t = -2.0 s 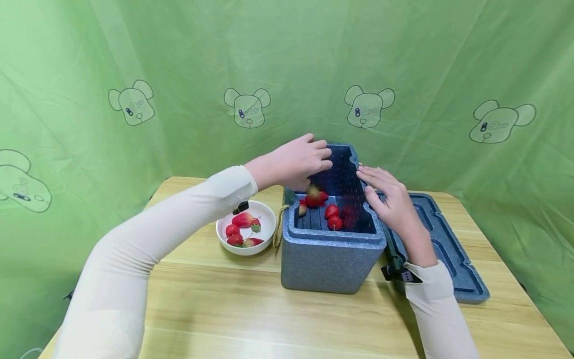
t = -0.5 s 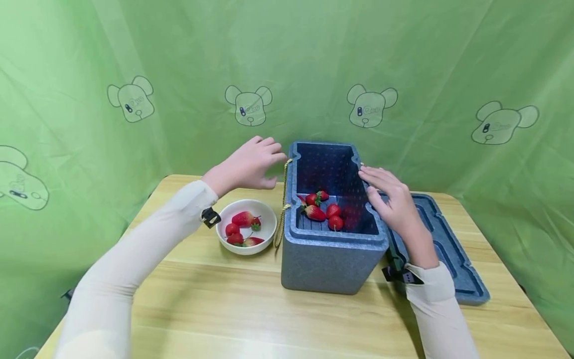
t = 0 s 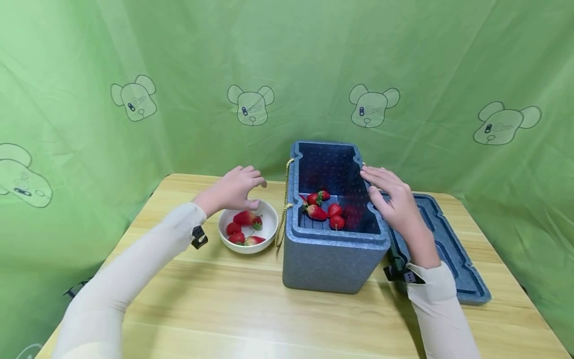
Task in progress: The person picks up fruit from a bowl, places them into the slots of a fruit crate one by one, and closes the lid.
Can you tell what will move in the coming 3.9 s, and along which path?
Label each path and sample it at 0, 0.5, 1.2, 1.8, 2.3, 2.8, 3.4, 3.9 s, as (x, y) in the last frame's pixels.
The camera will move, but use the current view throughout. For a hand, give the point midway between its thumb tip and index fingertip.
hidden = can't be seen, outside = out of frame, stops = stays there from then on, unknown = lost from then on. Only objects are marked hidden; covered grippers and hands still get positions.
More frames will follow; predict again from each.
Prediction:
large strawberry with a pale top: (246, 217) (246, 217) (247, 217) (248, 216) (248, 216) (248, 214) (246, 206) (245, 194)
left hand: (277, 195) (268, 215) (264, 221) (262, 220) (262, 221) (263, 219) (263, 207) (263, 195)

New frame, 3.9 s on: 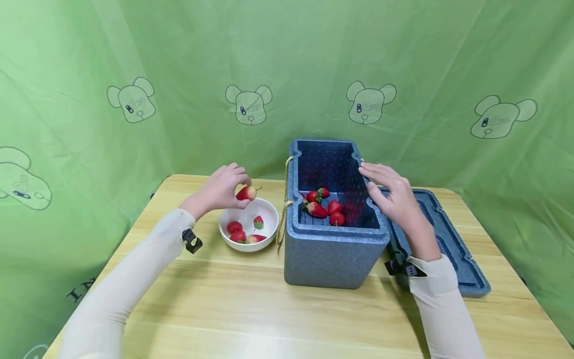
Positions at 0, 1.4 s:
large strawberry with a pale top: (246, 193) (305, 147)
left hand: (263, 194) (320, 147)

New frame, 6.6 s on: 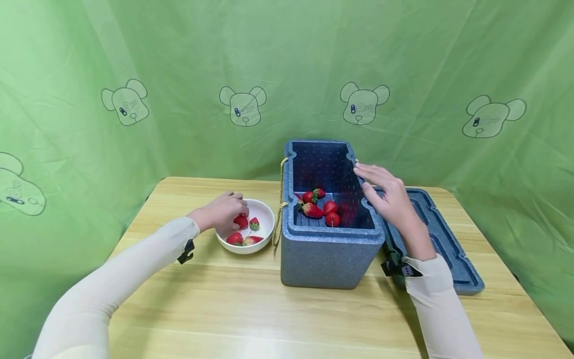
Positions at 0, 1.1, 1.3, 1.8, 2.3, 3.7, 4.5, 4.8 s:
round red strawberry: (240, 221) (248, 196) (249, 189) (256, 175) (279, 153) (319, 188) hidden hidden
left hand: (257, 223) (263, 198) (264, 190) (270, 176) (293, 155) (333, 169) (321, 166) (305, 168)

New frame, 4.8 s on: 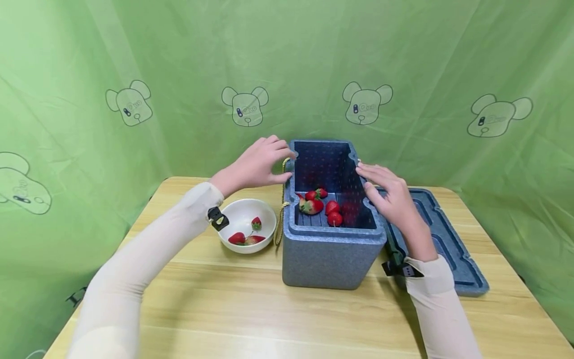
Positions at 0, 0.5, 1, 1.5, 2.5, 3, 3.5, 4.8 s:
small strawberry with green leaves: (256, 223) (256, 223) (256, 223) (256, 221) (252, 221) (249, 215) (249, 199) (289, 148)
left hand: (307, 168) (283, 191) (274, 216) (275, 222) (266, 224) (264, 220) (267, 204) (305, 152)

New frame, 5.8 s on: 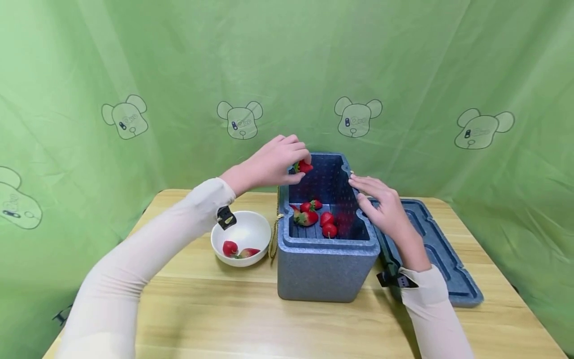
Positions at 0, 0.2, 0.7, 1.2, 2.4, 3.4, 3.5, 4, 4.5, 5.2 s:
small strawberry with green leaves: (303, 167) (304, 167) (312, 170) (319, 180) (294, 229) stops
long strawberry with a pale top: (248, 252) (248, 252) (248, 252) (248, 252) (248, 252) (248, 252) (248, 252) (248, 252) (245, 237) (248, 235)
left hand: (319, 170) (320, 169) (326, 173) (334, 181) (325, 180) (276, 218) (275, 226) (268, 245) (262, 240) (262, 239)

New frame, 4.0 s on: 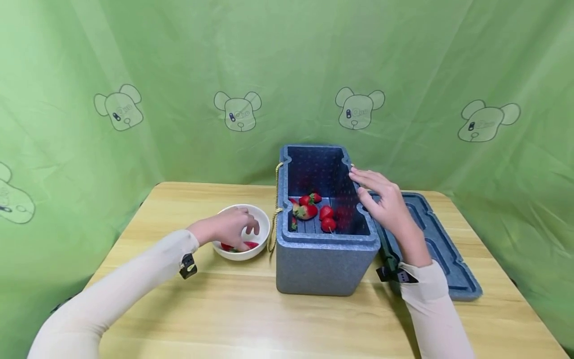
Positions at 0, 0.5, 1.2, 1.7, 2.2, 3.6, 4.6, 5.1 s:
long strawberry with a pale top: (248, 245) (244, 232) (246, 230) (249, 228) (249, 217) (253, 169) (321, 153) (327, 167)
left hand: (267, 240) (261, 235) (261, 234) (266, 229) (265, 219) (270, 171) (336, 155) (340, 167)

